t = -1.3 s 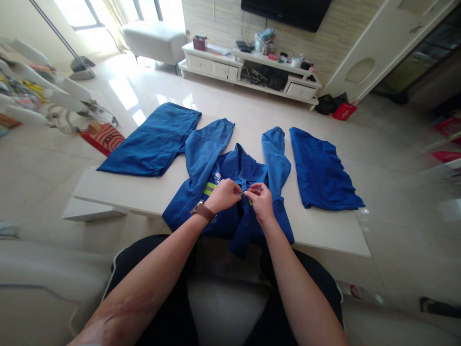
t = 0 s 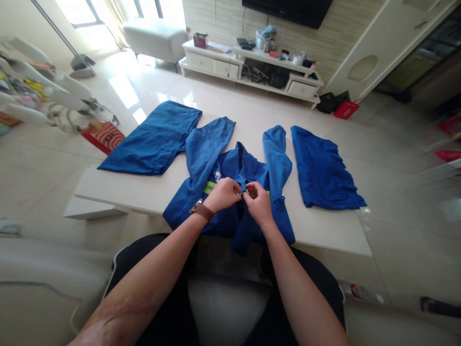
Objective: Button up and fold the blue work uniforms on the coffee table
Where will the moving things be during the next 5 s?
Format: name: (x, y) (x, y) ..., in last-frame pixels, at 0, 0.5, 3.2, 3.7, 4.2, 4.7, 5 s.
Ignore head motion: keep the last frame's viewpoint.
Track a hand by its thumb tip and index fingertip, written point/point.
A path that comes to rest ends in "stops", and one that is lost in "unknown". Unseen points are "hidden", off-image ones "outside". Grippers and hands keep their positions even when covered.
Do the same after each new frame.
blue work jacket with reflective stripe: (238, 190) (239, 191) (246, 201) (245, 203) stops
left hand: (238, 197)/(242, 195) (239, 197)/(242, 195) (244, 210)/(246, 210) unknown
right hand: (244, 193)/(244, 189) (255, 190)/(257, 185) (413, 239)/(406, 245) (419, 217)/(416, 212) (278, 224)/(273, 209) (282, 226)/(274, 209) (283, 227)/(274, 209)

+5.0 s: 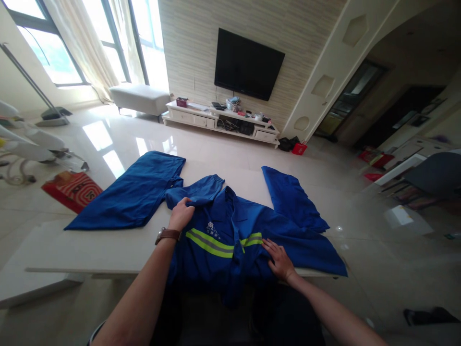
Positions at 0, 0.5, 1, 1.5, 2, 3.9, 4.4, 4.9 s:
blue work jacket with reflective stripe: (229, 244) (230, 247) (230, 248) (230, 247) (231, 248) (227, 248) (221, 248) (222, 259)
left hand: (191, 211)/(192, 203) (183, 196)/(182, 202) unknown
right hand: (270, 262)/(259, 244) (270, 261)/(260, 245) (271, 262)/(260, 245) (271, 262)/(260, 245) (272, 262)/(261, 245) (270, 243)/(263, 238) (273, 209)/(273, 211) (333, 223)/(328, 220)

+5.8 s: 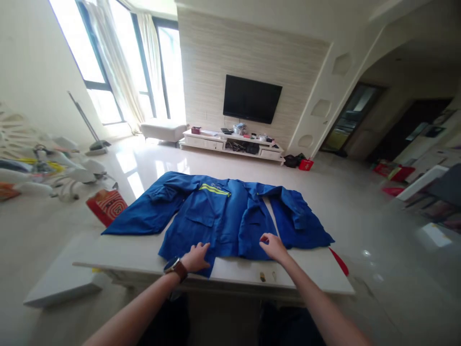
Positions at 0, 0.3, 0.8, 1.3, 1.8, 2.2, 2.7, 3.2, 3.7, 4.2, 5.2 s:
blue work jacket with reflective stripe: (229, 219) (227, 218) (232, 217) (240, 215) (236, 213) stops
left hand: (206, 266)/(210, 245) (204, 282)/(215, 252) (209, 279)/(218, 258) (222, 223)/(220, 217) (227, 229)/(224, 231) (222, 219)/(218, 224) (234, 226)/(231, 230) (237, 227)/(235, 229) (235, 226)/(233, 227) (235, 227)/(233, 229) (235, 231)/(234, 233)
right hand: (262, 243)/(260, 242) (243, 250)/(245, 243) (270, 221)/(269, 219) (271, 219)/(273, 219) (246, 226)/(243, 228) (239, 233)/(237, 234) (235, 232)/(233, 233) (238, 231)/(237, 233) (236, 232)/(235, 233) (236, 232)/(235, 234) (234, 235)/(233, 237)

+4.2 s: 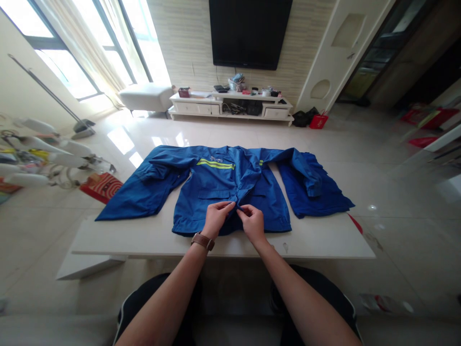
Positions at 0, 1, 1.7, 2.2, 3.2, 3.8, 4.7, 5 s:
left hand: (236, 203)/(235, 204) (237, 208)/(236, 209) (237, 209)/(237, 210) (236, 210)/(236, 211) (235, 211)/(236, 211) (234, 211)/(236, 211) (237, 212)/(238, 213) (236, 214)/(239, 214)

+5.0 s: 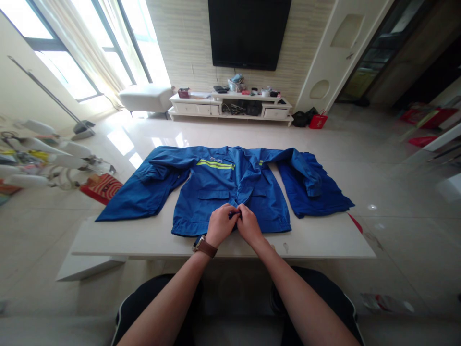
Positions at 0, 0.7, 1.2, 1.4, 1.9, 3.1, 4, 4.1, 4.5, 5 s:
left hand: (237, 214)/(239, 214) (230, 218)/(235, 213) (230, 216)/(234, 214) (231, 217)/(235, 214) (230, 218)/(233, 216) stops

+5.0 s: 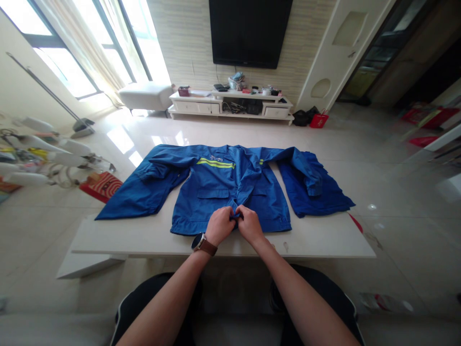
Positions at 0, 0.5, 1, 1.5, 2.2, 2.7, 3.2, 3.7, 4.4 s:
left hand: (231, 220)/(234, 218) (230, 220)/(233, 219) (229, 213)/(233, 212) (237, 214)/(232, 216) (238, 213)/(234, 217) (237, 212)/(232, 214) (239, 213)/(234, 217) (239, 216)/(234, 220) (239, 232)/(234, 226)

